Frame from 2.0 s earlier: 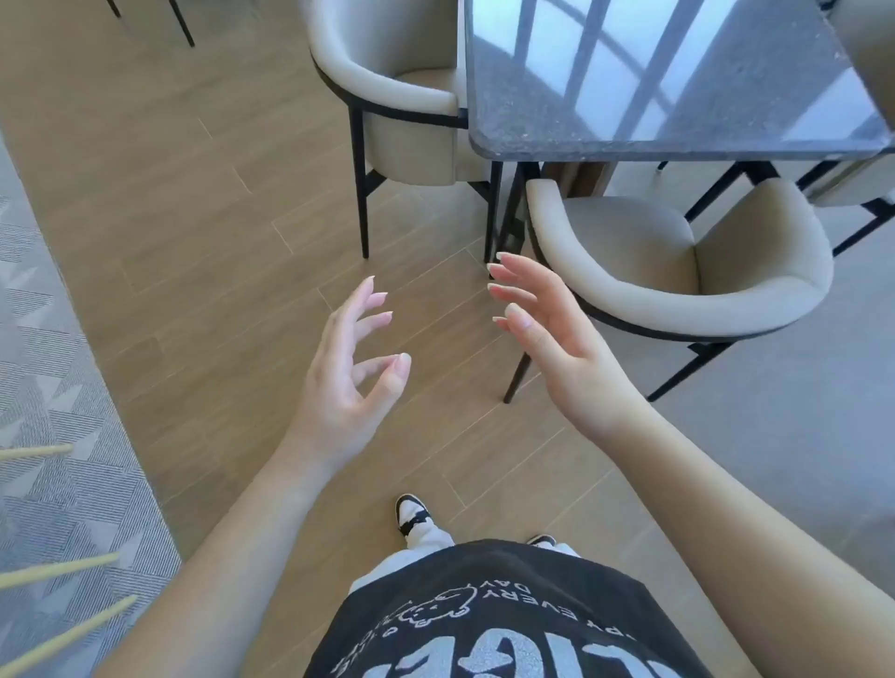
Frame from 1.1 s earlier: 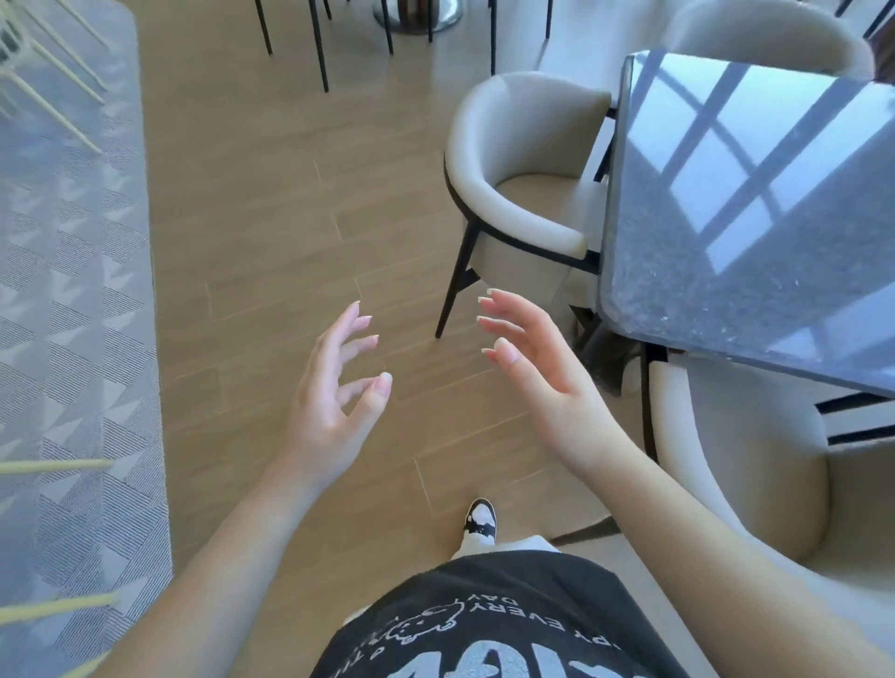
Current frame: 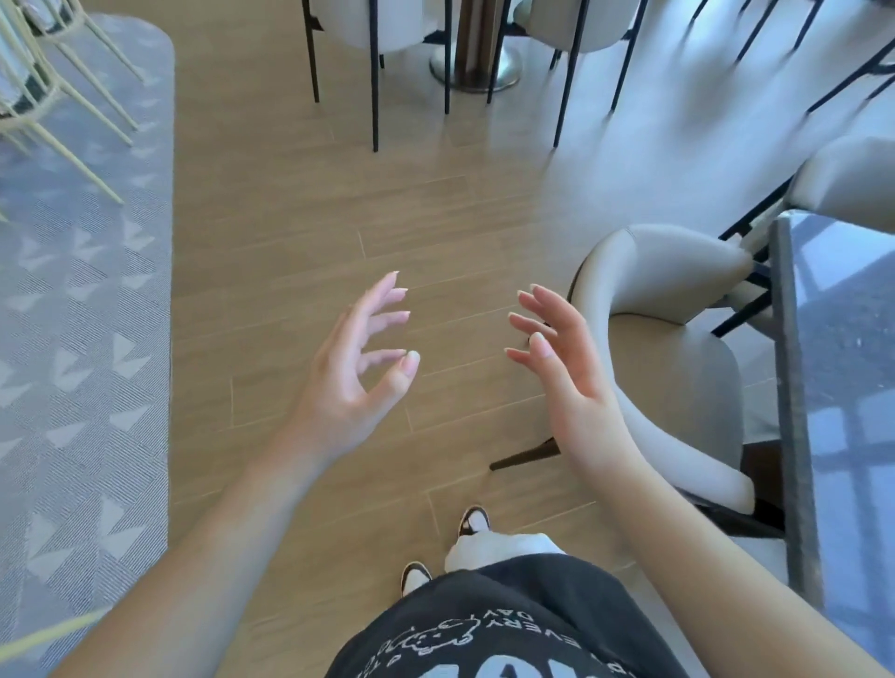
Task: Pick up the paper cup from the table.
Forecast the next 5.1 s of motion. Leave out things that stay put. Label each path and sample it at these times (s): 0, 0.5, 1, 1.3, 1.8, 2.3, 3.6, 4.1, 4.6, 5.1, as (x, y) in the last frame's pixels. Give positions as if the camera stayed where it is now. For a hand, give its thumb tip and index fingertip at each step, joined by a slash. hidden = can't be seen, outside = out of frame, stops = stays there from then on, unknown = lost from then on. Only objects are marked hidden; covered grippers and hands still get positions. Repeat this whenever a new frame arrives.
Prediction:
left hand: (409, 354)/(395, 277) (486, 103)/(481, 52) outside outside outside outside outside outside outside outside
right hand: (533, 335)/(533, 287) (563, 84)/(566, 61) outside outside outside outside outside outside outside outside

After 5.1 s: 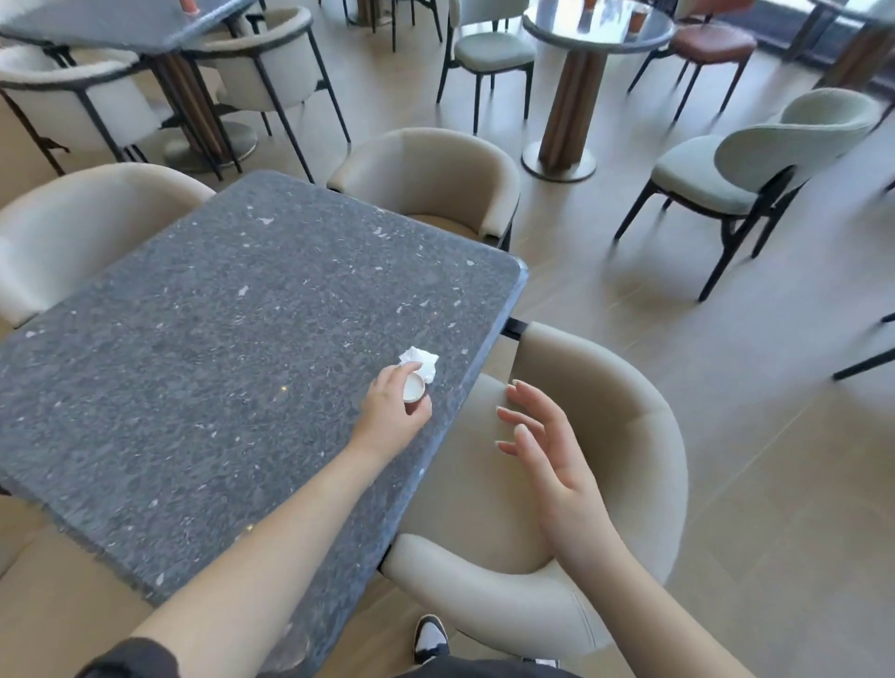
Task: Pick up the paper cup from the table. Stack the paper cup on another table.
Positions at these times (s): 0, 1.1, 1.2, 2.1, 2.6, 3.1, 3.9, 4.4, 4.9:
red paper cup: (413, 390) (463, 441) (475, 452) (771, 541) outside outside outside outside outside
left hand: (423, 399)/(417, 369) (469, 482)/(451, 423) (481, 505)/(473, 435) outside/(883, 556) outside outside outside outside outside
right hand: (516, 428)/(513, 388) (491, 455)/(491, 467) (494, 467)/(499, 482) outside outside outside outside outside outside

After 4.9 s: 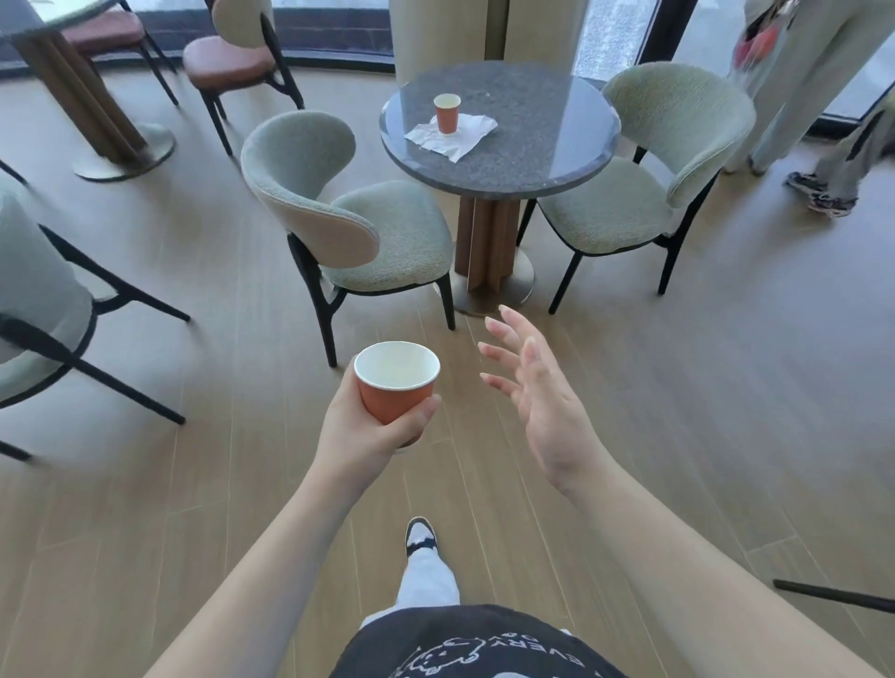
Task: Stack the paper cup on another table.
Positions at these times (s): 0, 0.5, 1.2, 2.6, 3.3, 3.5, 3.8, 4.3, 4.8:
red paper cup: (396, 386) (402, 209) (419, 111) (398, 43) (407, 63) (403, 59) (392, 67) (328, 105) (198, 162)
red paper cup: (446, 113) (446, 113) (446, 113) (447, 117) (407, 14) (405, 29) (391, 48) (322, 94) (189, 164)
left hand: (434, 404)/(401, 360) (427, 219)/(407, 198) (443, 112)/(421, 109) (418, 48)/(397, 36) (427, 63)/(401, 53) (423, 61)/(397, 45) (412, 70)/(386, 53) (354, 103)/(318, 88) (226, 146)/(175, 155)
right hand: (525, 338)/(498, 310) (495, 170)/(483, 160) (482, 72)/(474, 65) (460, 117)/(462, 125) (422, 1)/(423, 19) (421, 11)/(418, 33) (395, 12)/outside (315, 58)/(291, 62) (188, 90)/(156, 97)

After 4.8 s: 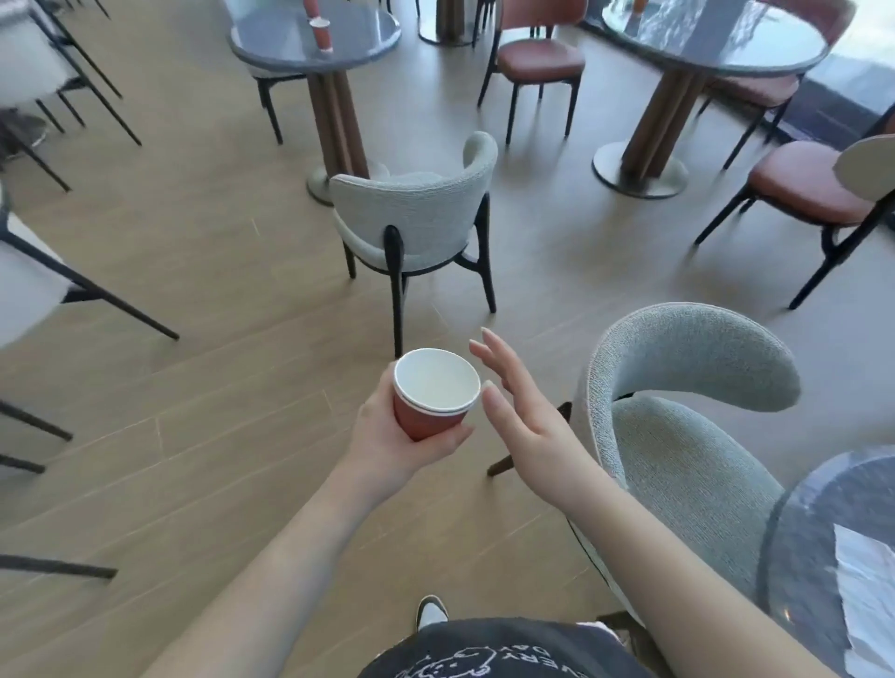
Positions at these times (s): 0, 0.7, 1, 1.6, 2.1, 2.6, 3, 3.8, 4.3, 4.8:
red paper cup: (429, 410) (280, 286) (267, 232) (152, 166) (162, 90) (151, 55) (142, 12) outside outside outside
red paper cup: (435, 390) (272, 253) (258, 195) (133, 130) (148, 57) (138, 21) outside outside outside outside
left hand: (471, 433)/(435, 373) (315, 287)/(282, 270) (299, 231)/(267, 222) (180, 166)/(154, 158) (183, 85)/(163, 84) (169, 47)/(154, 55) (154, 7)/(145, 11) outside outside outside
right hand: (479, 383)/(478, 327) (347, 230)/(339, 199) (324, 174)/(313, 147) (184, 106)/(182, 90) (201, 65)/(201, 55) (198, 23)/(197, 12) outside outside (308, 12)/(308, 10) (320, 30)/(323, 34)

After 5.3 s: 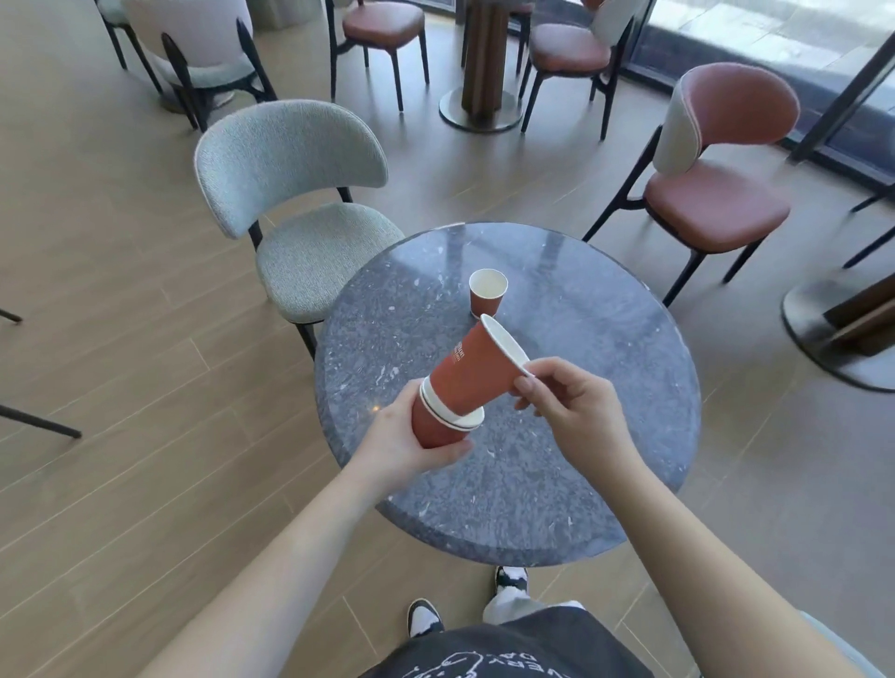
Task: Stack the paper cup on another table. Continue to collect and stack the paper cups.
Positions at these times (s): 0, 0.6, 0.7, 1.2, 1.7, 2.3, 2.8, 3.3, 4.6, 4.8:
red paper cup: (441, 421) (470, 377) (472, 375) (455, 370) (443, 364) (466, 378) (426, 425) (309, 484) outside outside
red paper cup: (447, 410) (476, 369) (477, 369) (458, 359) (446, 354) (468, 367) (425, 412) (307, 467) outside outside
red paper cup: (477, 366) (482, 362) (482, 363) (459, 353) (445, 348) (466, 362) (424, 404) (308, 456) outside outside
red paper cup: (487, 294) (487, 294) (487, 294) (487, 294) (481, 272) (481, 335) (427, 394) (309, 443) outside outside
left hand: (473, 450)/(447, 392) (498, 404)/(478, 346) (502, 403)/(480, 344) (491, 383)/(451, 346) (480, 373)/(433, 340) (501, 394)/(465, 348) (468, 435)/(424, 386) (352, 479)/(298, 452) outside outside
right hand: (515, 380)/(514, 382) (499, 369)/(510, 383) (498, 371)/(508, 381) (477, 321)/(477, 319) (480, 297)/(481, 292) (509, 336)/(515, 359) (429, 401)/(405, 362) (339, 404)/(309, 403) outside outside

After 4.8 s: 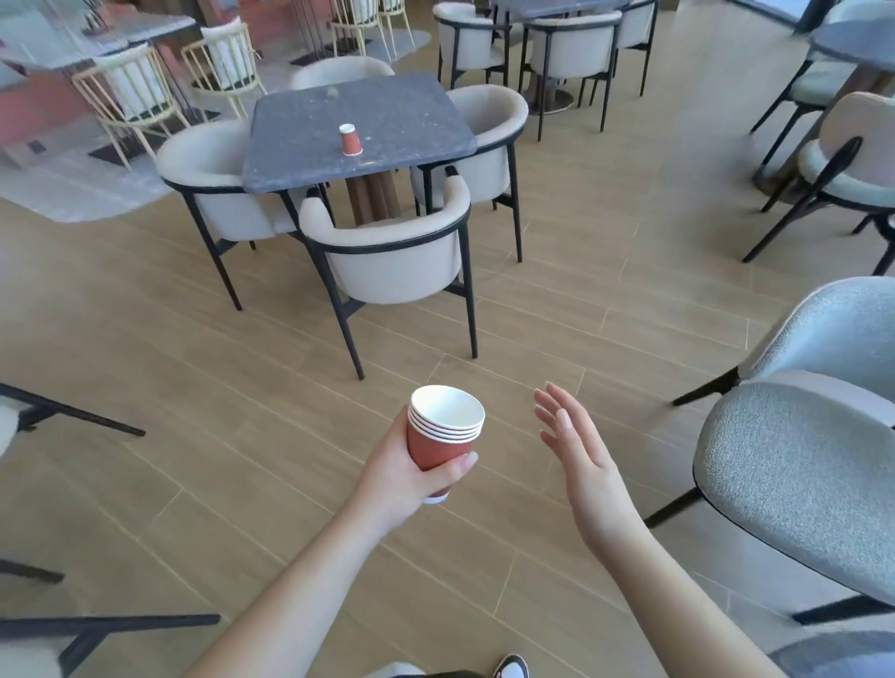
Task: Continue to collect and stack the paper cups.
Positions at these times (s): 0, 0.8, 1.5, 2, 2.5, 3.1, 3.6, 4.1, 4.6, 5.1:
red paper cup: (439, 446) (376, 252) (394, 176) (353, 165) (313, 140) (315, 129) (321, 109) (319, 120) (330, 119) (325, 127)
red paper cup: (443, 431) (379, 243) (395, 169) (354, 159) (314, 134) (315, 126) (321, 106) (319, 117) (331, 116) (326, 124)
red paper cup: (445, 421) (381, 236) (397, 164) (354, 155) (314, 131) (316, 123) (321, 103) (319, 115) (332, 114) (328, 121)
red paper cup: (446, 410) (382, 226) (397, 153) (353, 145) (313, 122) (314, 114) (320, 94) (317, 106) (331, 105) (327, 113)
red paper cup: (350, 140) (350, 140) (350, 140) (350, 140) (350, 140) (350, 140) (350, 140) (352, 146) (344, 88) (328, 91)
left hand: (473, 461)/(446, 420) (398, 258)/(386, 236) (413, 176)/(398, 164) (367, 160)/(356, 161) (324, 132)/(317, 136) (327, 123)/(318, 127) (334, 109)/(320, 103) (331, 116)/(317, 117) (342, 113)/(331, 118) (339, 129)/(327, 118)
right hand: (558, 411)/(541, 384) (449, 230)/(450, 221) (453, 155)/(449, 148) (403, 141)/(401, 137) (361, 130)/(360, 122) (367, 130)/(369, 128) (339, 135)/(341, 123) (351, 144)/(349, 136) (350, 79)/(344, 90) (329, 92)/(331, 98)

